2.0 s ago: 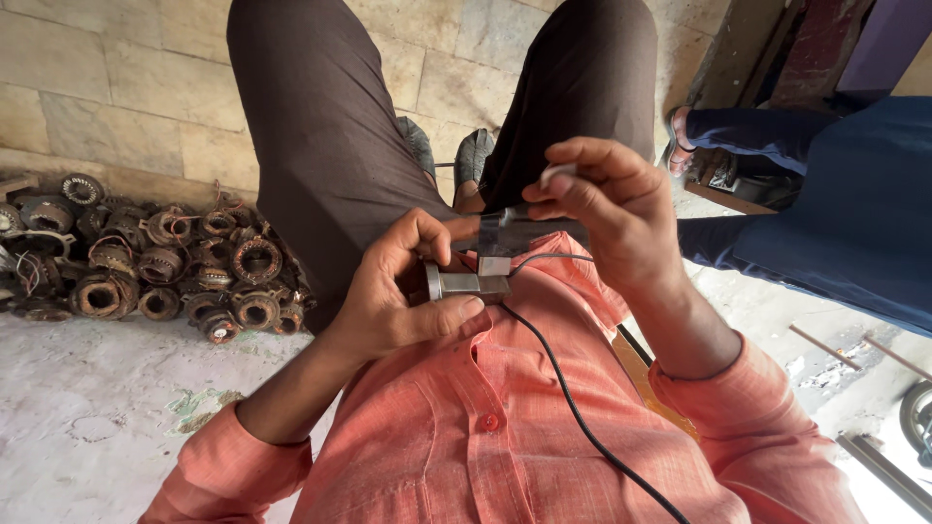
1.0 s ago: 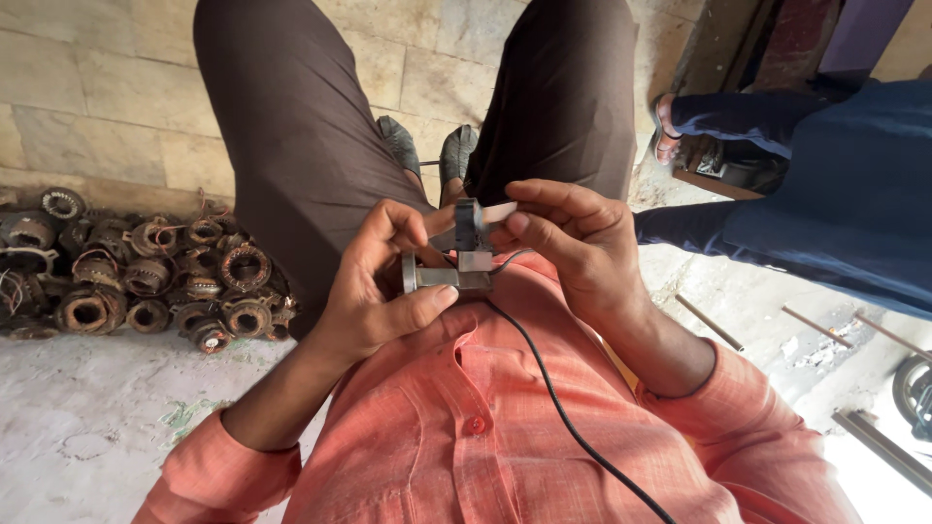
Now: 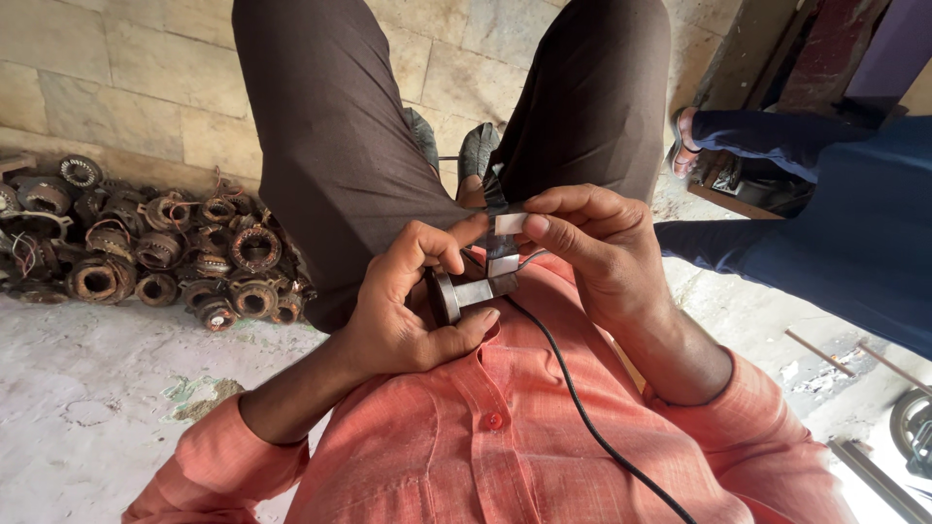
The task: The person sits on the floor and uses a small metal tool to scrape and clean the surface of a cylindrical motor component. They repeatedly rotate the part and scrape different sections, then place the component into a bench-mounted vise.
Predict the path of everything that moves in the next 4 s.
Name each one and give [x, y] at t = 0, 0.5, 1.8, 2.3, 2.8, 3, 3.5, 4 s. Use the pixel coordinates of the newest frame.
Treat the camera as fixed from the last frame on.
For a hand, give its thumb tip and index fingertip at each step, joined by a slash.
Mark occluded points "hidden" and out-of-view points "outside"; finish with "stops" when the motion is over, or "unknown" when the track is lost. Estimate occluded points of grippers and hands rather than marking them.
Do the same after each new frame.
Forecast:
metal motor part with round base: [472, 291] [471, 289] [473, 289] [459, 267] [442, 245] [434, 235] [490, 245] [477, 232]
black tape strip: [498, 218] [498, 224] [501, 231] [492, 239] [504, 245] [463, 213] [506, 242] [494, 210]
left hand: [488, 322]/[453, 270] [487, 319]/[451, 268] [486, 318]/[453, 266] [464, 260]/[436, 222] [456, 250]/[407, 207] [461, 255]/[382, 214] [485, 279]/[454, 358] [468, 293]/[478, 350]
right hand: [541, 223]/[534, 207] [535, 223]/[528, 210] [515, 224]/[513, 171] [511, 244]/[516, 185] [498, 284]/[521, 261] [532, 294]/[531, 290] [561, 312]/[532, 168] [515, 233]/[523, 248]

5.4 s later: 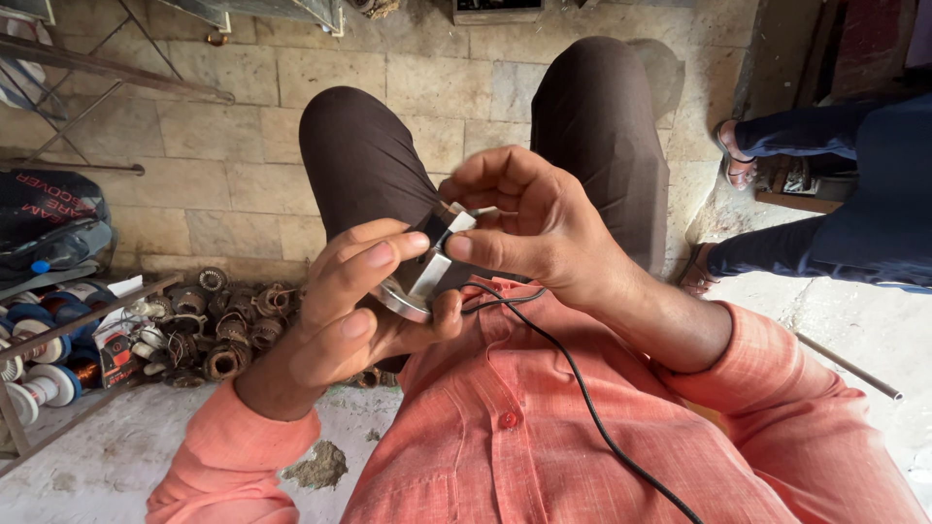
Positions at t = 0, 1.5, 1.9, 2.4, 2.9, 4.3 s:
metal motor part with round base: [428, 266] [437, 274] [434, 279] [442, 286] [445, 290] [452, 293]
black tape strip: [440, 233] [442, 254] [448, 257] [455, 266] stops
left hand: [458, 298]/[372, 280] [392, 241]/[446, 237] [425, 251]/[447, 238] [435, 260]/[448, 246] [437, 261]/[452, 241] [441, 261]/[463, 244]
right hand: [466, 247]/[464, 183] [472, 259]/[461, 209] [473, 259]/[462, 207] [473, 262]/[461, 214] [471, 264]/[458, 220] [472, 265]/[462, 222]

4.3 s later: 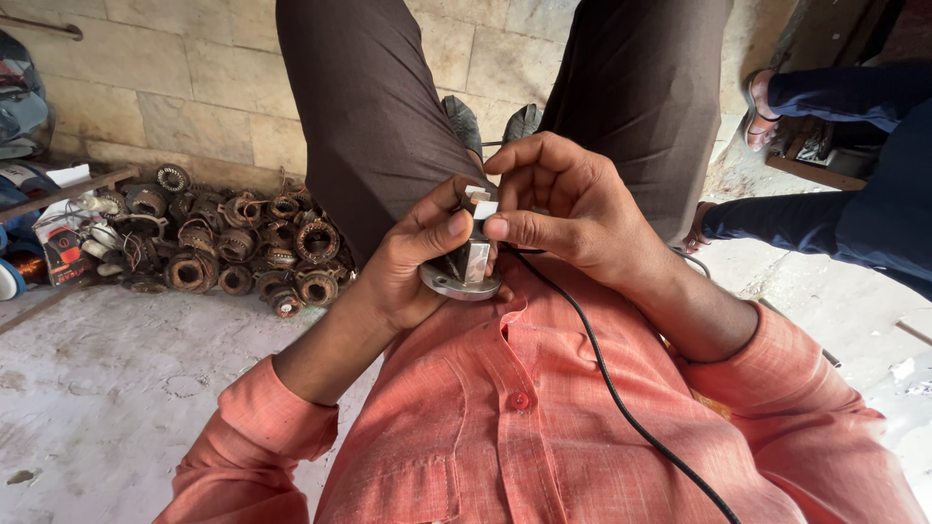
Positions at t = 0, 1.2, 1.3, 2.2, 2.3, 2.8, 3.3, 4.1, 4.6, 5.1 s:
metal motor part with round base: [467, 255] [482, 218] [487, 220] [468, 233] [467, 233] [465, 228] [470, 235] [466, 205] [464, 201] [470, 220]
black tape strip: [478, 230] hidden hidden [474, 208] [474, 208] [471, 204] [479, 210] [462, 181] [464, 179] [469, 202]
left hand: [459, 215]/[486, 195] [480, 209]/[481, 173] [475, 215]/[482, 179] [453, 201]/[470, 186] [454, 200]/[471, 188] [453, 195]/[471, 180] [456, 181]/[491, 152] [476, 204]/[480, 187] [472, 197]/[485, 193] [473, 224]/[493, 208]
right hand: [498, 226]/[490, 170] [488, 197]/[529, 109] [488, 206]/[516, 118] [492, 228]/[499, 137] [493, 229]/[502, 134] [493, 217]/[524, 113] [495, 221]/[534, 71] [484, 190]/[508, 93] [488, 195]/[522, 85] [496, 209]/[540, 89]

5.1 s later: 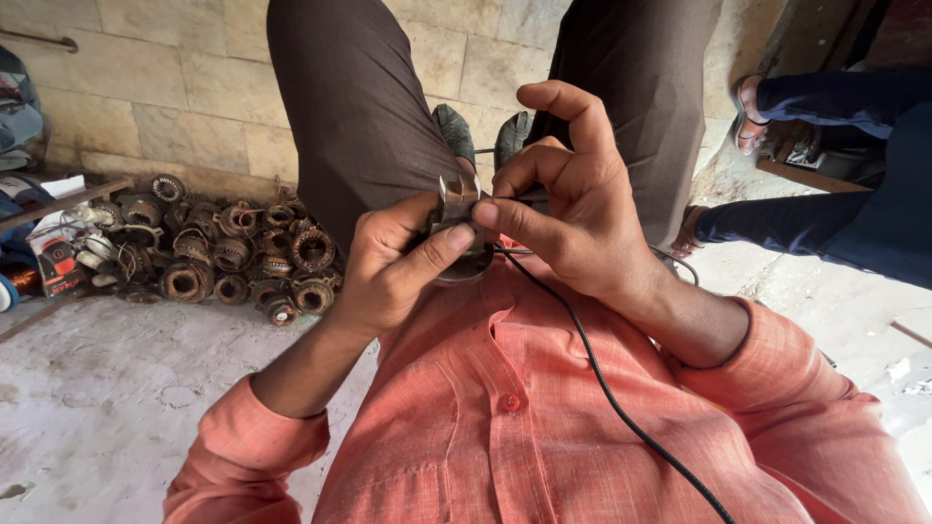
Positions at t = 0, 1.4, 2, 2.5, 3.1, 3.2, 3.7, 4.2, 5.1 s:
metal motor part with round base: [460, 227] [451, 216] [457, 246] [450, 242] [448, 238] [448, 237] [446, 230] [443, 223] [399, 203]
black tape strip: [459, 210] [458, 199] [460, 242] [438, 222] [443, 206] [440, 205] hidden hidden hidden
left hand: [463, 231]/[483, 215] [470, 228]/[462, 185] [474, 272]/[480, 237] [460, 248]/[477, 216] [417, 216]/[474, 208] [408, 201]/[472, 211] [402, 198]/[460, 197] [437, 210]/[456, 187] [332, 143]/[416, 150]
right hand: [486, 216]/[527, 99] [469, 218]/[482, 204] [478, 247]/[503, 242] [456, 224]/[476, 188] [475, 206]/[455, 157] [461, 214]/[458, 149] [444, 227]/[468, 179] [453, 219]/[473, 208] [708, 15]/[689, 16]

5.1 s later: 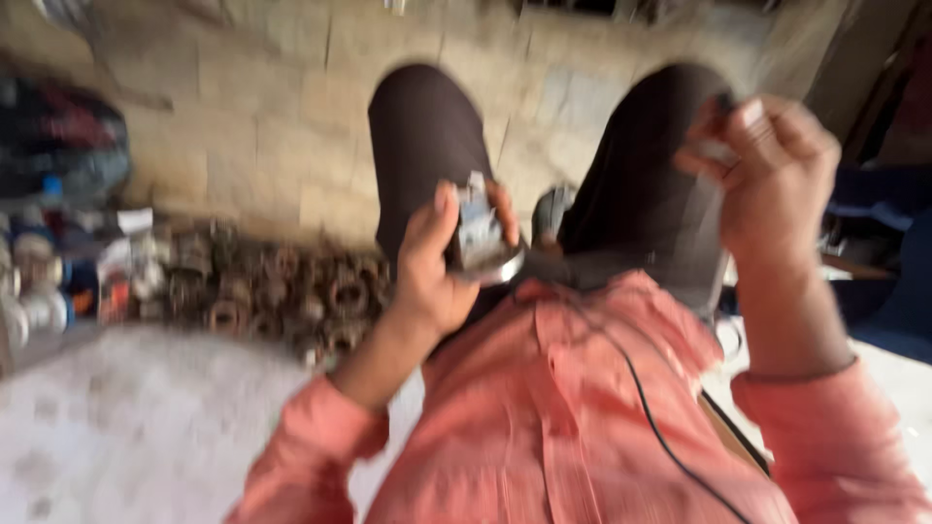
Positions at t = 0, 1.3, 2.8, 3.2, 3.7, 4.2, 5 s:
metal motor part with round base: [481, 236] [439, 303] [457, 282] [460, 265] [464, 231] [505, 230] [502, 223]
black tape strip: hidden [425, 280] [443, 256] [443, 237] hidden hidden hidden
left hand: [436, 181]/[499, 193] [360, 251]/[465, 274] [358, 200]/[527, 201] [357, 204]/[505, 173] [510, 237]/[490, 192] [517, 228]/[492, 183] [523, 228]/[491, 176]
right hand: [747, 111]/[731, 110] [551, 96]/[555, 107] [561, 104]/[550, 95] [555, 102]/[548, 92] [560, 207]/[545, 188] [533, 249]/[547, 222] [527, 249]/[533, 222]

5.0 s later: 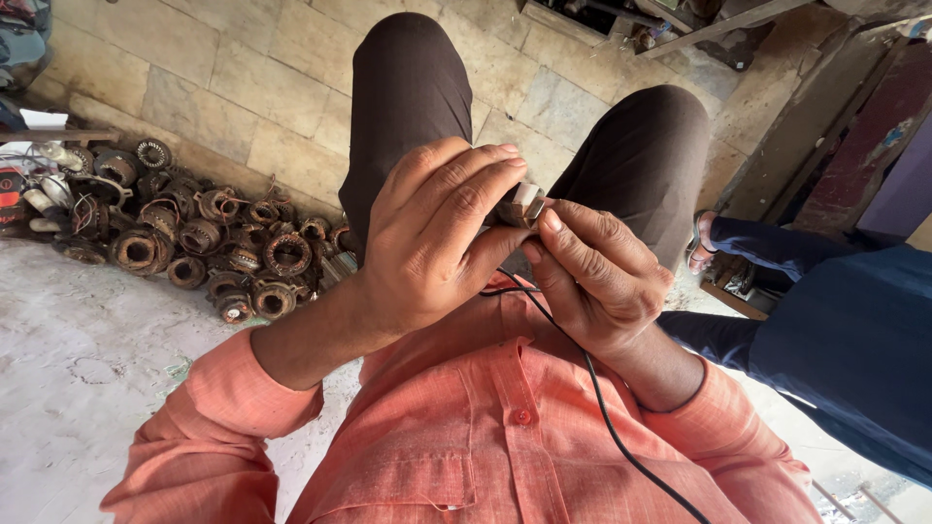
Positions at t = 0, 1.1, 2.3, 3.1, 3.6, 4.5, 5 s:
metal motor part with round base: [511, 210] [504, 209] [497, 199] [559, 128] [533, 107] [542, 112] [554, 109]
left hand: [530, 219]/[517, 159] [533, 217]/[508, 162] [510, 202]/[505, 184] [544, 96]/[559, 122] [544, 93]/[510, 87] [561, 86]/[523, 89] [578, 91]/[541, 88]
right hand: [527, 241]/[544, 215] [537, 241]/[577, 212] [505, 213]/[510, 182] [575, 121]/[568, 107] [536, 142]/[554, 117] [537, 147]/[552, 121] [543, 145]/[563, 121]

